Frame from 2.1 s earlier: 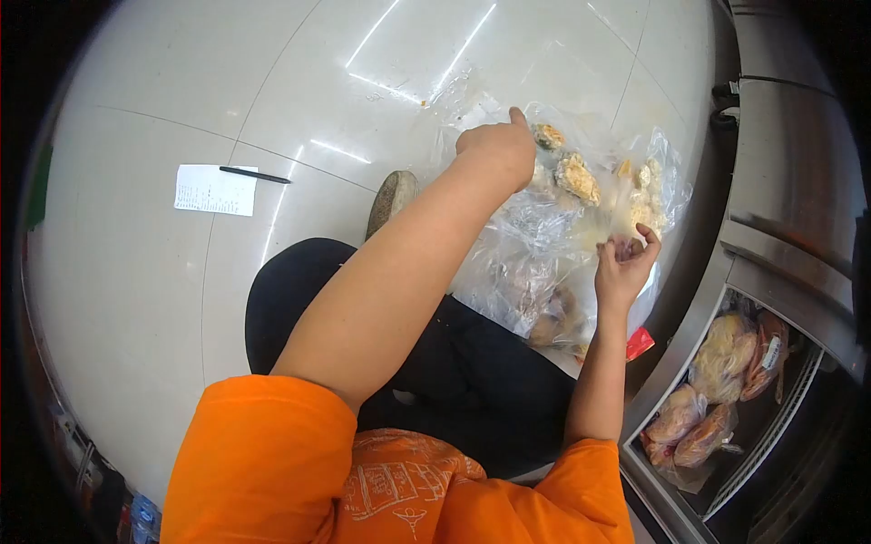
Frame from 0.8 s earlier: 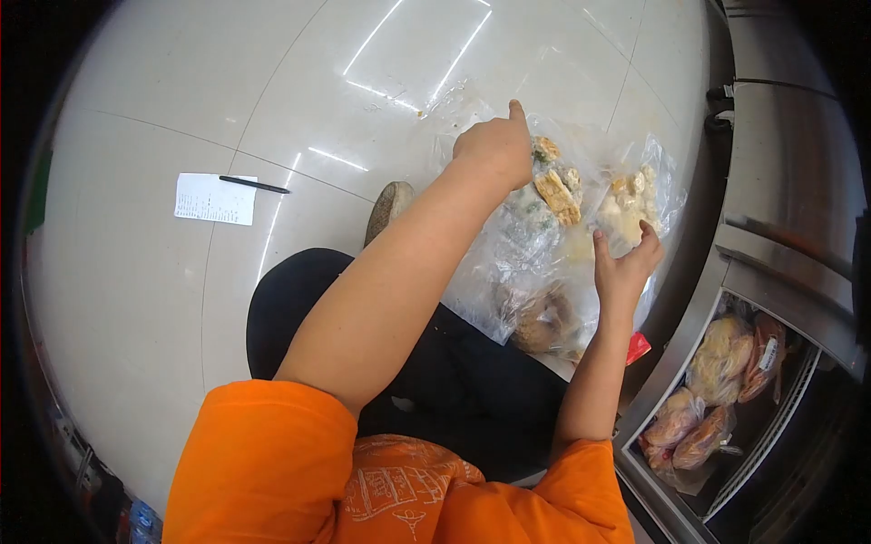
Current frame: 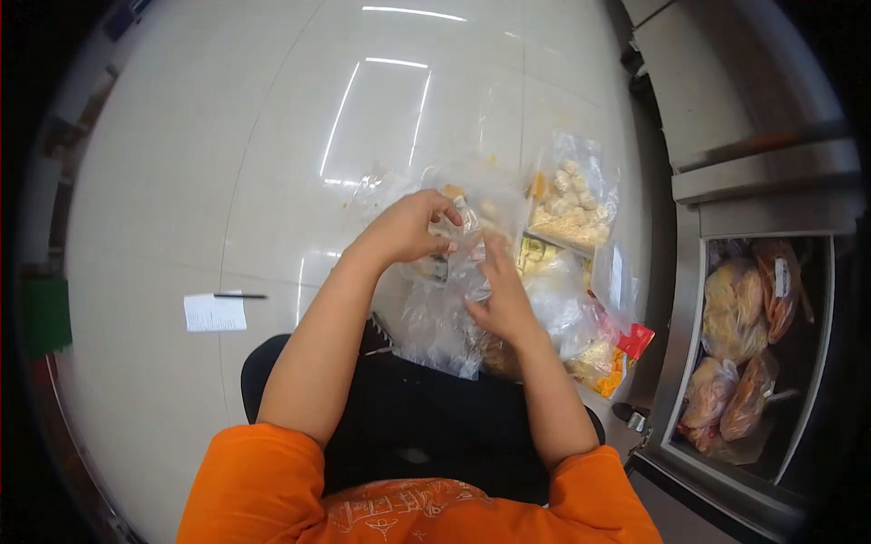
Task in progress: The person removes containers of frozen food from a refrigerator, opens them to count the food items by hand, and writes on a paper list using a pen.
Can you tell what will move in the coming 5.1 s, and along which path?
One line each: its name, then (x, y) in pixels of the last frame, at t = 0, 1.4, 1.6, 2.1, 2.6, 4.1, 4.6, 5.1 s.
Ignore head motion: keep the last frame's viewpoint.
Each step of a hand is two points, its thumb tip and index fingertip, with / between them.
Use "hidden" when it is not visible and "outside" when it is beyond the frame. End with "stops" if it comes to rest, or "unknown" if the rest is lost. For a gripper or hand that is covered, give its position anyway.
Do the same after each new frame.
clear plastic liner bag with fried food pieces: (456, 252) (472, 246) (474, 248) (463, 252) (461, 253) (468, 257) (476, 256) (465, 256)
left hand: (451, 248)/(453, 221) (463, 241)/(436, 234) (456, 230)/(427, 215) (424, 248)/(433, 207) (441, 250)/(440, 203) (430, 252)/(415, 186) (453, 189)/(441, 178) (466, 261)/(477, 218)
right hand: (466, 294)/(471, 256) (484, 309)/(471, 280) (473, 329)/(447, 290) (480, 291)/(498, 257) (525, 278)/(532, 277) (540, 296)/(549, 297) (561, 259)/(564, 268) (486, 282)/(484, 261)

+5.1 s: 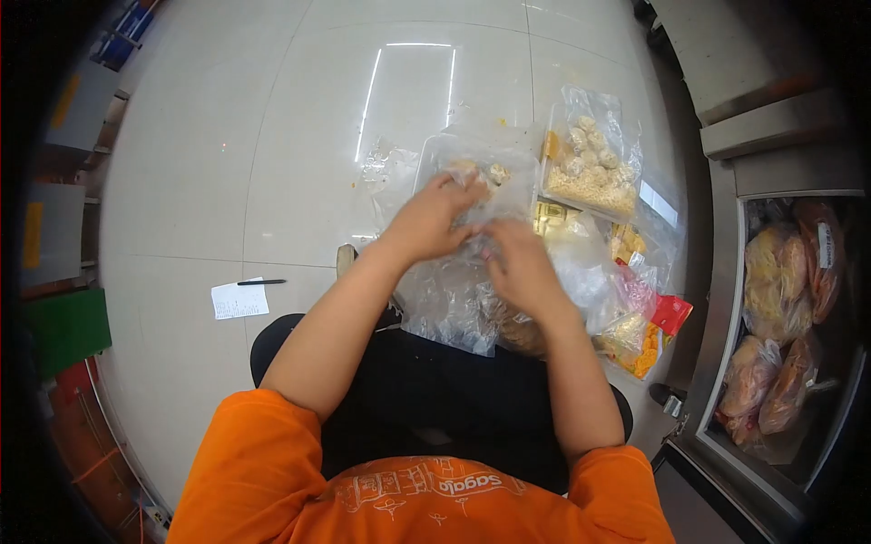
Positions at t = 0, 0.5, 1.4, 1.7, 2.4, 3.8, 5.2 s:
clear plastic liner bag with fried food pieces: (470, 224) (472, 206) hidden hidden (463, 206) (469, 186) (471, 186)
left hand: (473, 230)/(481, 183) (463, 243)/(476, 206) unknown
right hand: (493, 251)/(489, 228) (496, 157)/(510, 104) unknown

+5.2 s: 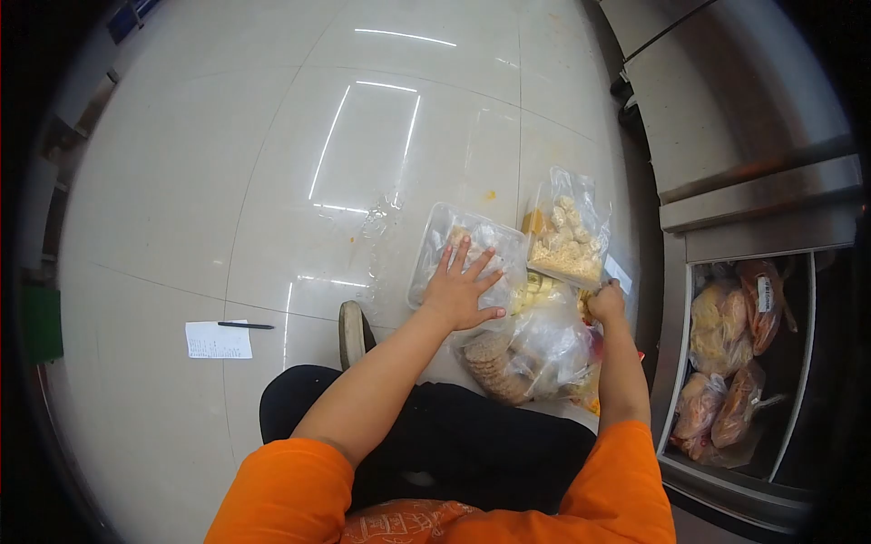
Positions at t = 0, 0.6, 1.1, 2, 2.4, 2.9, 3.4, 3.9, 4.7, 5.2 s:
clear lid with blue label: (615, 276) (616, 246) (480, 268) (466, 264) stops
left hand: (503, 313)/(499, 271) (477, 296)/(496, 275) (444, 219)/(425, 213) (431, 246)/(419, 230) (432, 272)/(415, 264) (424, 291)/(409, 244) (367, 398)/(336, 352) (365, 400)/(340, 364) unknown
right hand: (592, 295)/(602, 288) (664, 273)/(670, 260) (508, 289)/(515, 274) (447, 325)/(461, 242) (443, 327)/(459, 243) (518, 354)/(534, 329) (575, 438)/(586, 429) (533, 391)/(542, 384) (534, 414)/(548, 394) (535, 412)/(546, 394)

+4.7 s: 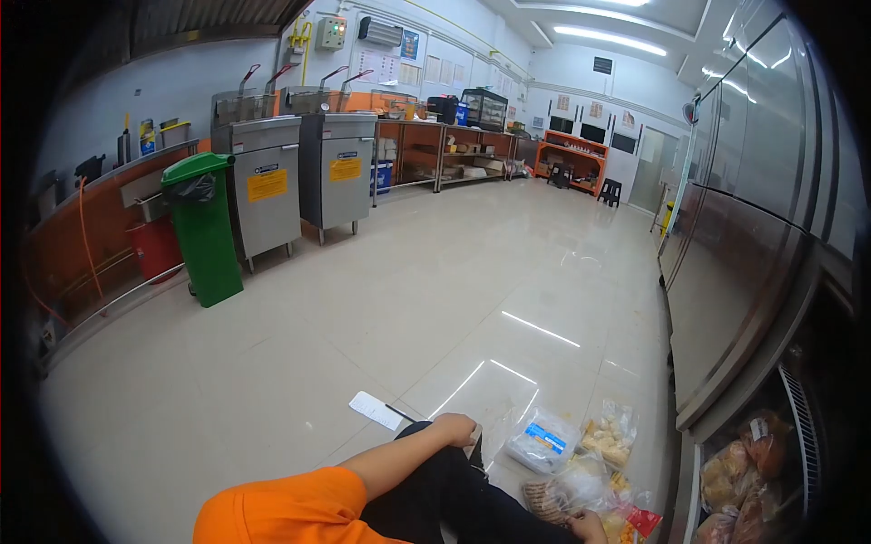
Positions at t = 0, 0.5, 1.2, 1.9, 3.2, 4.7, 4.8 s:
white paper list: (376, 409) (376, 409) (376, 409) (403, 383) (371, 385) stops
black pen: (401, 415) (401, 415) (401, 415) (401, 415) (385, 365) (391, 384) (389, 384)
right hand: (562, 513)/(575, 517) (563, 515)/(573, 518) (562, 526)/(576, 519) (479, 423)/(483, 420) (383, 378)/(383, 372) (382, 392)/(386, 387) (380, 391)/(384, 386)

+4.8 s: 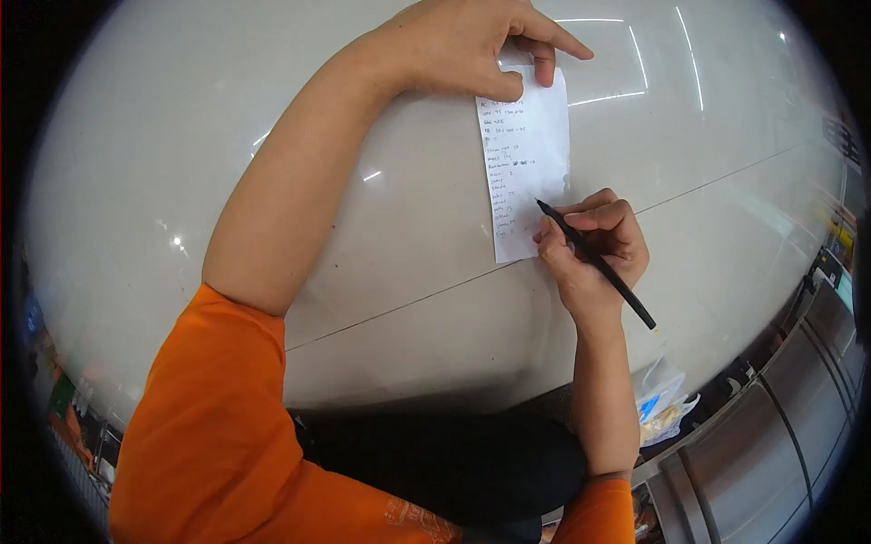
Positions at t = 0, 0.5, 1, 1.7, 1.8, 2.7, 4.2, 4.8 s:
white paper list: (525, 163) (530, 164) (530, 168) (528, 167) (527, 167) (523, 170) hidden (563, 234)
black pen: (596, 264) (578, 251) (583, 245) (580, 247) (575, 249) (547, 204) stops
left hand: (509, 81)/(573, 54) (515, 86)/(584, 58) (514, 88)/(575, 62) (513, 89)/(581, 61) (514, 89)/(583, 61) (509, 90)/(569, 60) (607, 504)/(638, 488) (594, 502)/(630, 491)
right hand: (546, 223)/(573, 226) (526, 208)/(555, 212) (529, 205)/(558, 212) (529, 207)/(557, 218) (529, 206)/(557, 216) (583, 209)/(615, 190) outside outside

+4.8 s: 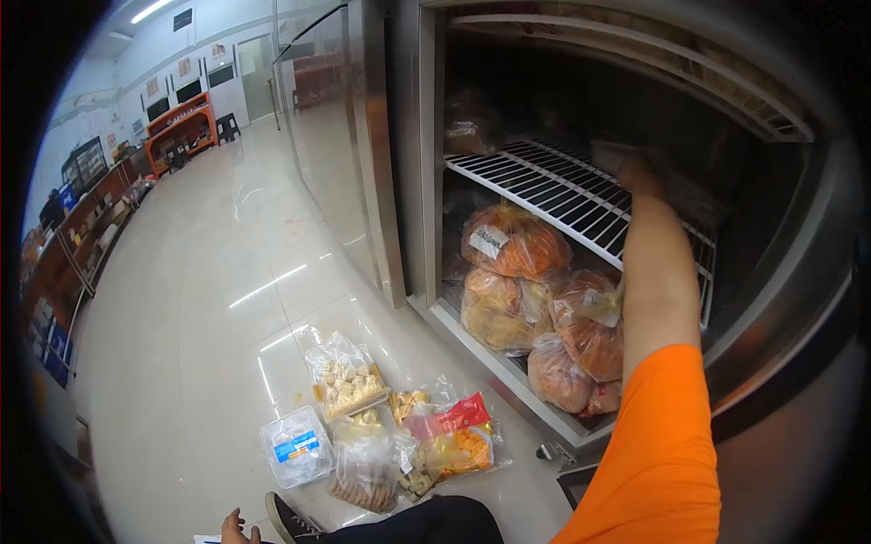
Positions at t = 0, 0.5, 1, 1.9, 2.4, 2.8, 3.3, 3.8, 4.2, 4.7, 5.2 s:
clear plastic food container: (626, 163) (593, 171) (511, 186) (289, 456) (273, 457) stops
clear lid with blue label: hidden (596, 150) (487, 168) (267, 456) (208, 439) (192, 446) (205, 454) (240, 470) (230, 464) (222, 466) (222, 466)
clear plastic liner bag with yellow dumplings: hidden hidden hidden hidden (283, 449) (285, 471) (283, 474) (292, 459) (294, 459) (294, 477) (279, 477)
left hand: (256, 529)/(236, 510) (254, 537)/(236, 519) (242, 537)/(226, 521) (299, 491)/(265, 453) (227, 464)/(226, 450) (205, 467)/(207, 454) (215, 470)/(221, 460) (253, 478)/(249, 480) (253, 467)/(226, 466) (281, 469)/(256, 445) (247, 464)/(232, 462)
right hand: (624, 162)/(624, 155) (603, 202)/(612, 185) (536, 225)/(550, 201) (315, 485)/(313, 480) (305, 470)/(300, 452) (317, 498)/(305, 489) (282, 463)/(289, 452) (297, 397)/(303, 395) (317, 433)/(322, 422) (324, 478)/(326, 472) (285, 480)/(282, 472)

